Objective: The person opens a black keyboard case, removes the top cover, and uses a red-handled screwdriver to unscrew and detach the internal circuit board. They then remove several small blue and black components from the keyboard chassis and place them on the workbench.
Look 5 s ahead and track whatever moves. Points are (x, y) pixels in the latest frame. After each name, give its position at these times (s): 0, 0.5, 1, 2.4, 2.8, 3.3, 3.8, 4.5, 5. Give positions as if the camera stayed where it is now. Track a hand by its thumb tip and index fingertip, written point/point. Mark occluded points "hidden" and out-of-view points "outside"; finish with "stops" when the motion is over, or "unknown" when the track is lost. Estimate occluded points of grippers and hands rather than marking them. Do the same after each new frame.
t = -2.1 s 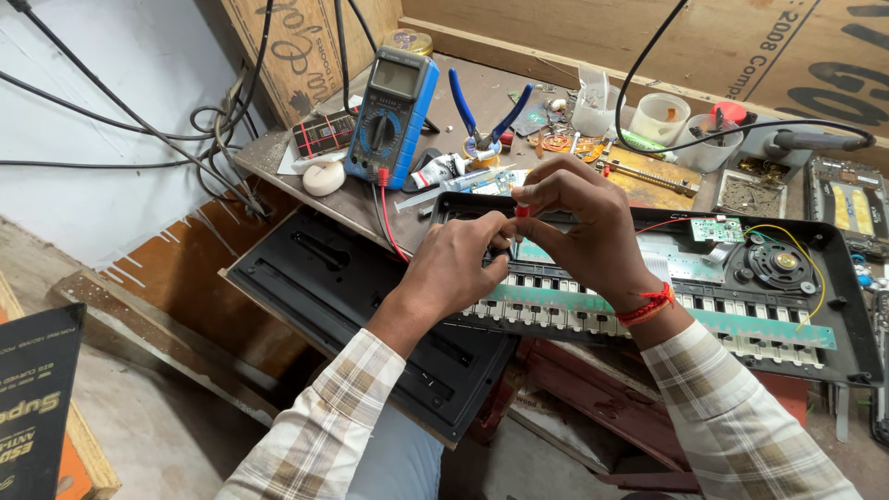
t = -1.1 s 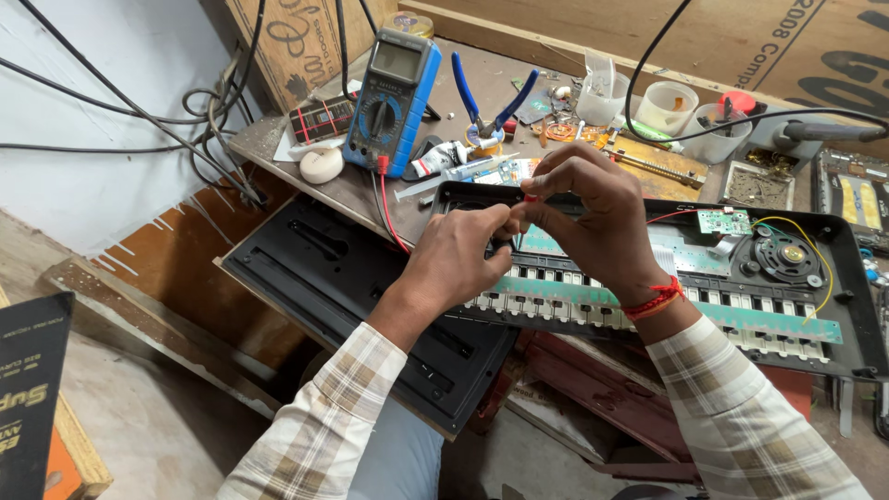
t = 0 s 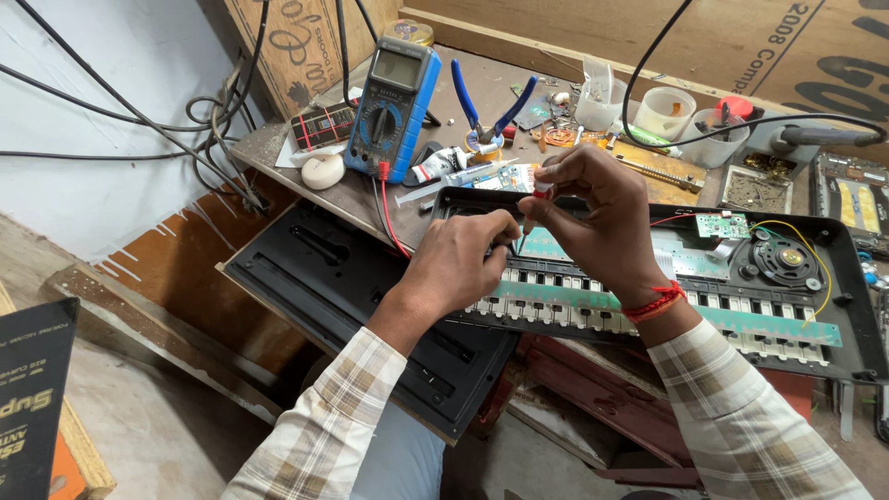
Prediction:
red-handled screwdriver: (535, 204) (521, 210) (527, 207) (529, 201) (527, 201) (528, 199) (530, 197) (562, 172) (602, 157)
left hand: (505, 250)/(512, 234) (509, 254)/(506, 235) (507, 252)/(504, 234) (512, 248)/(508, 244) (513, 247)/(511, 245) (511, 249)/(509, 245) (510, 249)/(506, 247) (521, 246)/(506, 249) (426, 331)/(414, 329)
right hand: (523, 203)/(541, 181) (520, 215)/(520, 188) (520, 212)/(528, 184) (518, 215)/(532, 179) (520, 213)/(528, 179) (519, 209)/(527, 177) (515, 207)/(529, 179) (548, 172)/(578, 149) (585, 152)/(623, 135)

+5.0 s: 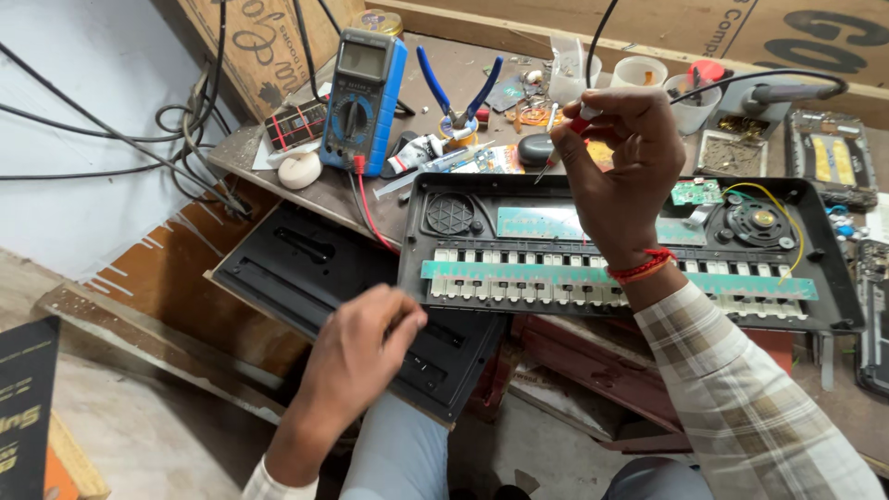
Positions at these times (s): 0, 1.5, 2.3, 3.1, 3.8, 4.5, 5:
red-handled screwdriver: (574, 129) (589, 193) hidden (630, 378) (863, 275) (853, 270) (817, 264)
black keyboard case: (625, 251) (604, 256) (601, 255) (601, 255) (575, 254) (578, 248) (534, 238)
long green circuit board: (597, 226) (585, 222) (631, 256) (638, 313) (627, 316) (539, 294) (539, 294)
small green board with red knob: (696, 193) hidden (753, 231) (694, 284) stops
left hand: (418, 315)/(407, 315) (475, 320)/(459, 279) (469, 321)/(458, 284) (526, 369)/(543, 318) (521, 368)/(532, 319) (402, 302)/(346, 250) (363, 277)/(331, 233)
right hand: (557, 126)/(591, 106) (581, 219)/(575, 202) (664, 257)/(642, 239) (625, 359)/(614, 332) (836, 241)/(821, 217) (820, 256)/(836, 260) (786, 250)/(791, 252)

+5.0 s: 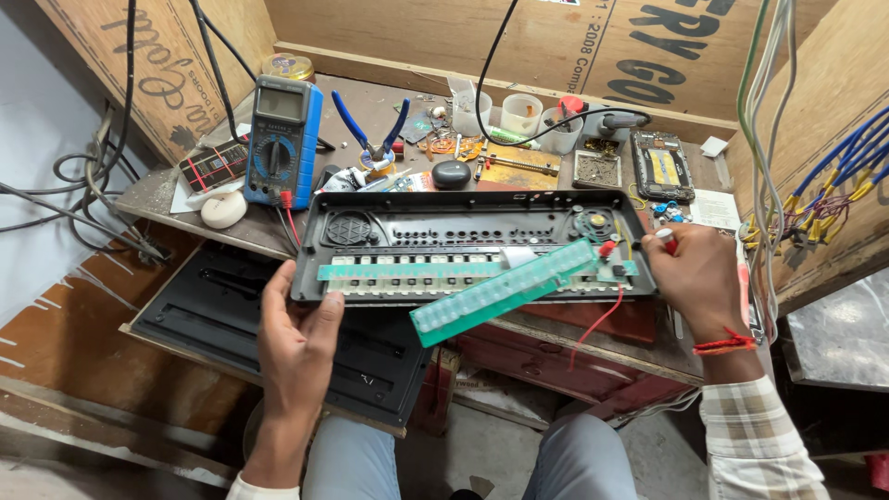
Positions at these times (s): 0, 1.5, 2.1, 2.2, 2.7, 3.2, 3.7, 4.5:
red-handled screwdriver: (668, 243) (441, 308) (408, 298) (403, 296) (376, 288) (406, 221) (395, 215) (384, 208)
left hand: (335, 296)/(297, 263) (439, 324)/(440, 327) (511, 400)/(502, 397) (511, 393)/(505, 392) (409, 257)/(413, 253) (414, 226)/(418, 210) (413, 215)/(418, 190) (402, 210)/(408, 194)
right hand: (648, 235)/(653, 237) (637, 194)/(643, 173) (681, 190)/(686, 185) (681, 192)/(682, 187) (660, 206)/(672, 197) (672, 205)/(675, 195) (662, 209)/(673, 201) (649, 194)/(657, 186)

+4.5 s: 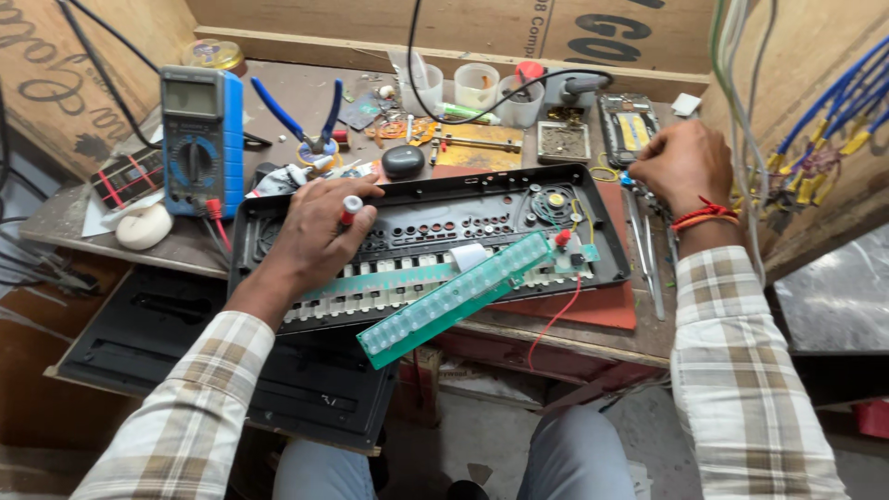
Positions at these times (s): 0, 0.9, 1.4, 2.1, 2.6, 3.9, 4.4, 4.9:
small white button: hidden (511, 181) (491, 215) (492, 221) (494, 220) (500, 225) stops
small blue button: hidden hidden hidden hidden hidden (631, 180) (630, 177) (476, 226)
right hand: (632, 169)/(640, 160) (528, 181)/(516, 178) (498, 214)/(491, 212) (501, 219)/(488, 214) (507, 214)/(494, 208) (637, 176)/(640, 167) (640, 174)/(640, 166) (484, 224)/(484, 220)

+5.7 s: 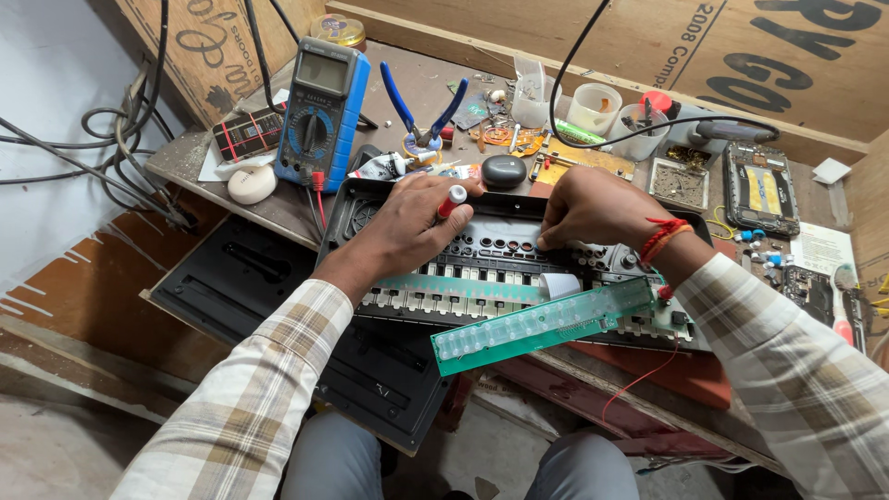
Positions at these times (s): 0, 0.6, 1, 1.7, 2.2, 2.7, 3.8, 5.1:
small blue button: hidden hidden hidden (737, 240) (754, 234) (540, 245) (525, 242) (519, 240)
right hand: (546, 246)/(553, 237) (544, 238)/(555, 225) (735, 203)/(745, 195) (743, 236)/(754, 233) (753, 221)/(758, 225) (544, 244)/(542, 235) (539, 244)/(530, 239) (763, 253)/(777, 245)

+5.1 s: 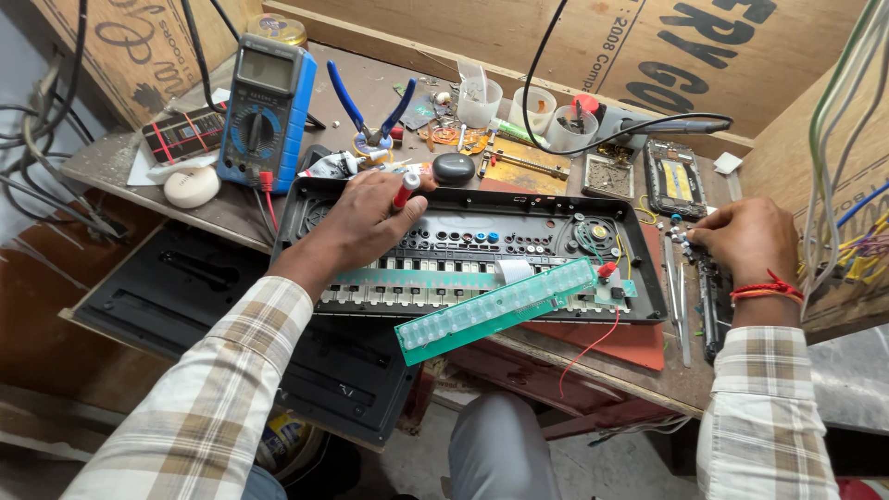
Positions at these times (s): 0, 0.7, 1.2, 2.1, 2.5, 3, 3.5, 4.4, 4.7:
small blue button: (690, 235) (595, 234) (462, 234) (458, 227) stops
small blue button: hidden hidden hidden hidden (670, 210) (668, 211) (460, 230) (451, 228) (448, 227)
left hand: (420, 204)/(423, 188) (420, 207)/(424, 194) (422, 203)/(416, 202) (417, 200)/(408, 200) (417, 201)/(414, 190) (418, 200)/(416, 194) (416, 194)/(411, 172) (413, 194)/(408, 181) (413, 196)/(419, 174)
right hand: (691, 236)/(701, 228) (604, 231)/(604, 220) (472, 230)/(466, 226) (498, 206)/(485, 198) (677, 202)/(681, 194) (668, 205)/(678, 194) (468, 233)/(461, 222) (453, 213)/(446, 212) (583, 187)/(576, 176)

